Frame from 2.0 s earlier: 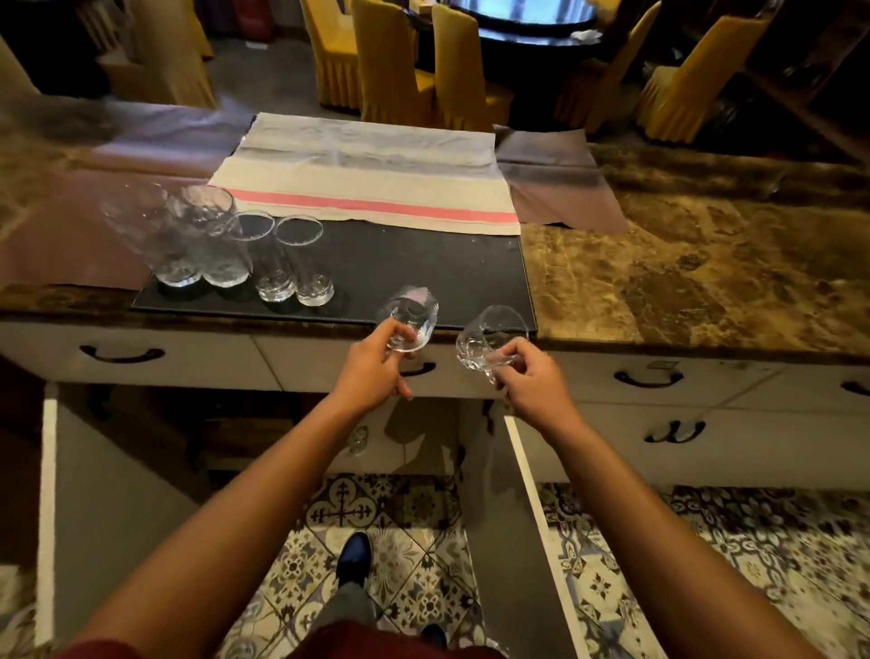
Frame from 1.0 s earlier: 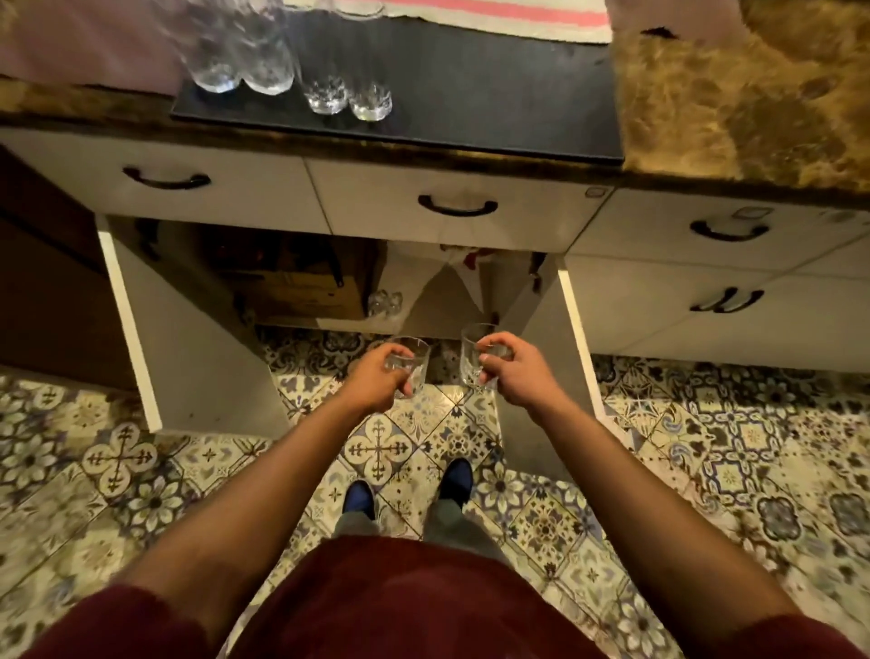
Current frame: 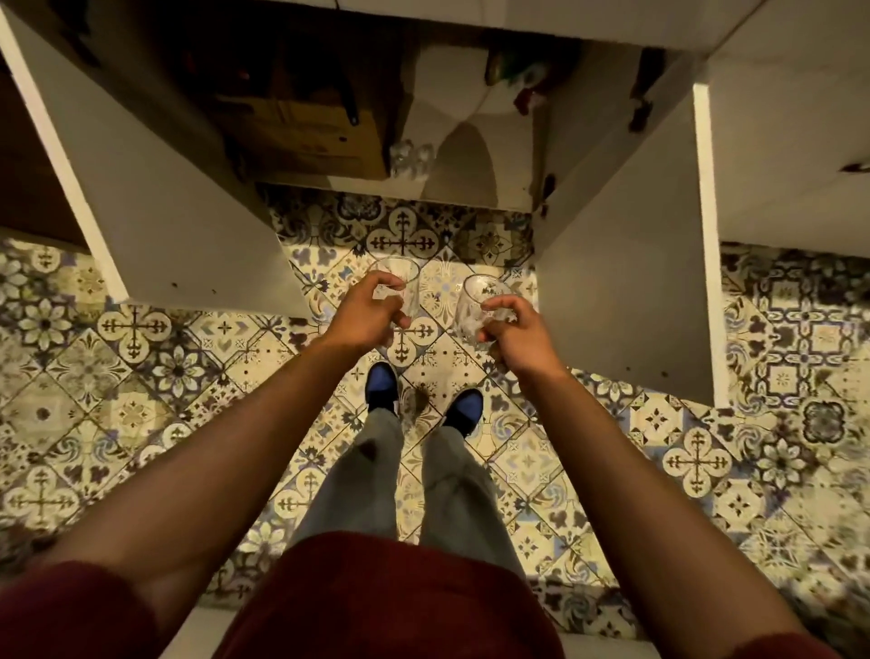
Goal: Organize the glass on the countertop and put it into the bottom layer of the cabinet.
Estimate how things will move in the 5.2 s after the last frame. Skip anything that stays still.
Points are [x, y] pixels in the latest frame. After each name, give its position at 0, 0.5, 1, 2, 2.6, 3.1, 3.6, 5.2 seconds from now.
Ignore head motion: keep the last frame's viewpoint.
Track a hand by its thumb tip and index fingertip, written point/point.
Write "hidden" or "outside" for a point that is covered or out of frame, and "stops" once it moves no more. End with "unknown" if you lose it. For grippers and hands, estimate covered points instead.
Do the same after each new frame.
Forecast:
short clear glass tumbler: [394, 288] [429, 259] [428, 215] [431, 217] [431, 206] [437, 186] [442, 174] [442, 160]
short clear glass tumbler: [481, 306] [511, 270] [484, 221] [478, 216] [488, 209] [486, 183] [481, 170] [467, 162]
left hand: [392, 300]/[400, 289] [428, 258]/[432, 261] [424, 222]/[425, 216] [429, 224]/[430, 220] [425, 213]/[431, 210] [434, 194]/[439, 189] [437, 188]/[443, 178] [441, 178]/[442, 172]
right hand: [491, 327]/[482, 309] [520, 294]/[513, 276] [493, 243]/[484, 230] [482, 225]/[479, 218] [490, 219]/[489, 214] [484, 195]/[485, 190] [480, 185]/[481, 181] [466, 174]/[462, 175]

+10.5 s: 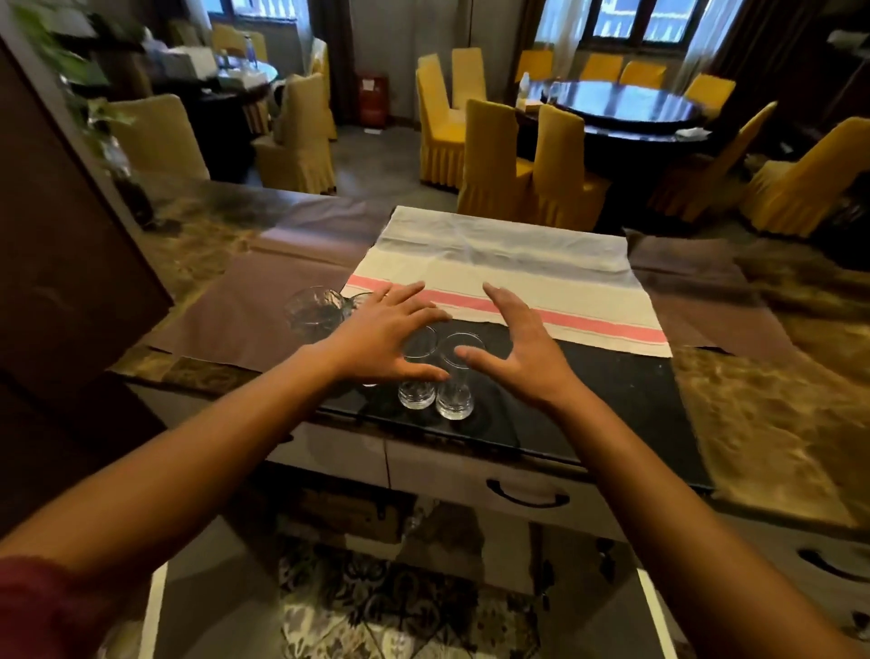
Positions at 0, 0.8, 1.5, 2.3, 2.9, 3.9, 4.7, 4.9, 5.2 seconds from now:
slim smooth tall glass: [416, 370] [416, 370] [418, 364] [361, 408] [347, 605] outside [447, 613] [457, 592] [460, 569]
slim smooth tall glass: [458, 376] [458, 376] [460, 371] [455, 404] [448, 617] outside [509, 618] [513, 596] [508, 570]
left hand: [444, 373]/[449, 313] [449, 373]/[432, 330] [444, 379]/[427, 329] [360, 400]/[347, 335] [343, 617]/[311, 587] outside [465, 632]/[431, 637] [473, 606]/[442, 614] [472, 583]/[441, 585]
right hand: [456, 349]/[484, 283] [446, 367]/[448, 322] [443, 374]/[450, 324] [429, 380]/[462, 345] [407, 609]/[459, 596] outside [504, 620]/[512, 653] [507, 596]/[523, 636] [499, 575]/[510, 594]

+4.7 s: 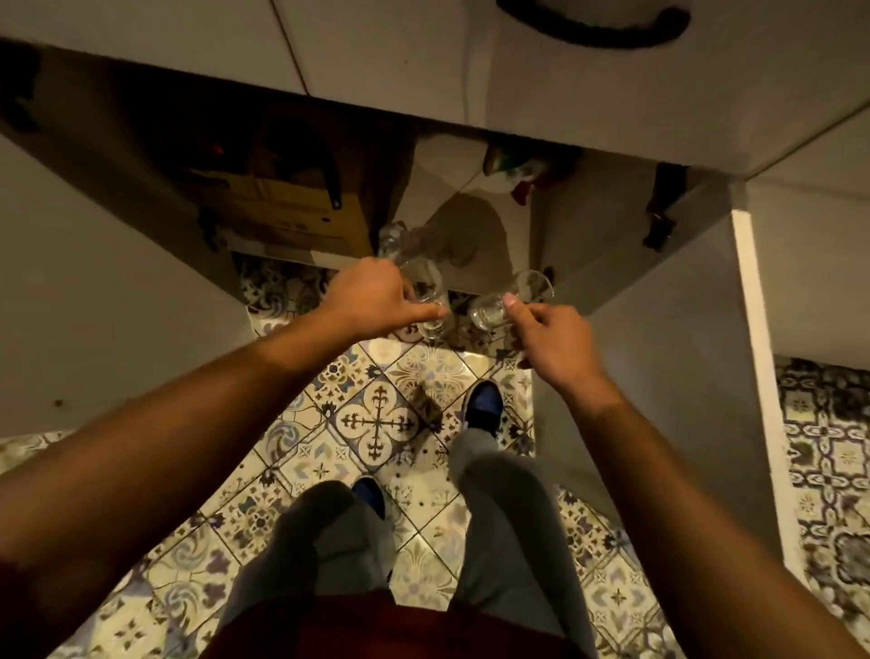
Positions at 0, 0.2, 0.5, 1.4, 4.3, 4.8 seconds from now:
slim smooth tall glass: [426, 296] [442, 280] [447, 267] [473, 256] [475, 251] [480, 262]
slim smooth tall glass: [510, 300] [515, 282] [507, 265] [513, 258] hidden [501, 265]
left hand: [448, 310]/[402, 320] [461, 289]/[420, 301] [461, 277]/[422, 281] [486, 253]/[461, 252] [486, 257]/[480, 252] [468, 242]/[466, 227]
right hand: [506, 293]/[511, 333] [509, 274]/[525, 319] [497, 264]/[508, 287] [508, 248]/[518, 268] unknown

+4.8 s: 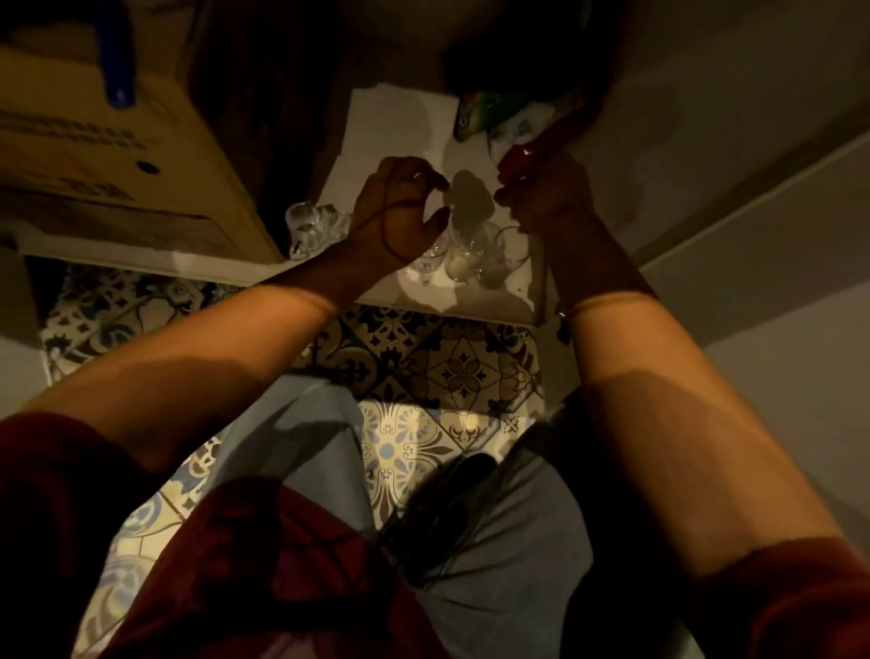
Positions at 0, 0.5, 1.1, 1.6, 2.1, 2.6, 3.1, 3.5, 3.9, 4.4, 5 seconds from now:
left hand: [442, 212]/[437, 187] [308, 280]/[285, 251] unknown
right hand: [503, 185]/[506, 175] [434, 192]/[444, 147] unknown

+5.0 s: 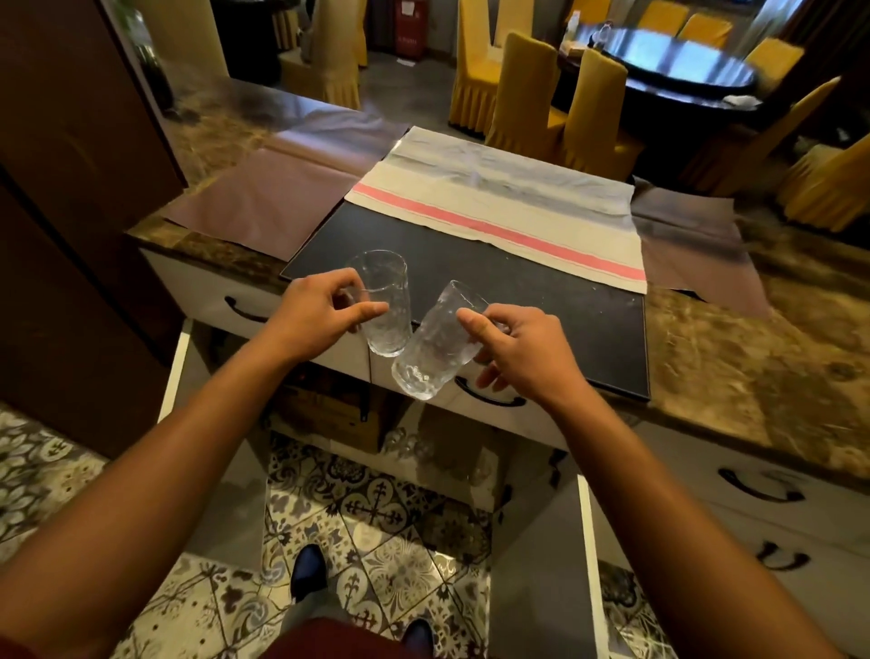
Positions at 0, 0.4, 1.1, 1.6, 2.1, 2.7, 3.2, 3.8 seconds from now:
large textured tall glass: [382, 303] [367, 373] [294, 490] [301, 507] [360, 468] [374, 461] [393, 462] [398, 465]
large textured tall glass: [440, 341] [434, 400] [364, 525] [365, 541] [417, 488] [437, 485] [422, 482] [418, 493]
left hand: [386, 309]/[364, 309] [364, 381]/[348, 374] [278, 504]/[261, 500] [288, 500]/[268, 506] [365, 461]/[342, 468] [382, 457]/[365, 466] [397, 469]/[386, 474] [397, 473]/[386, 474]
right hand: [461, 309]/[466, 335] [448, 371]/[456, 397] [360, 514]/[378, 549] [362, 531]/[382, 564] [418, 478]/[436, 505] [431, 478]/[445, 501] [415, 480]/[431, 495] [411, 487]/[432, 498]

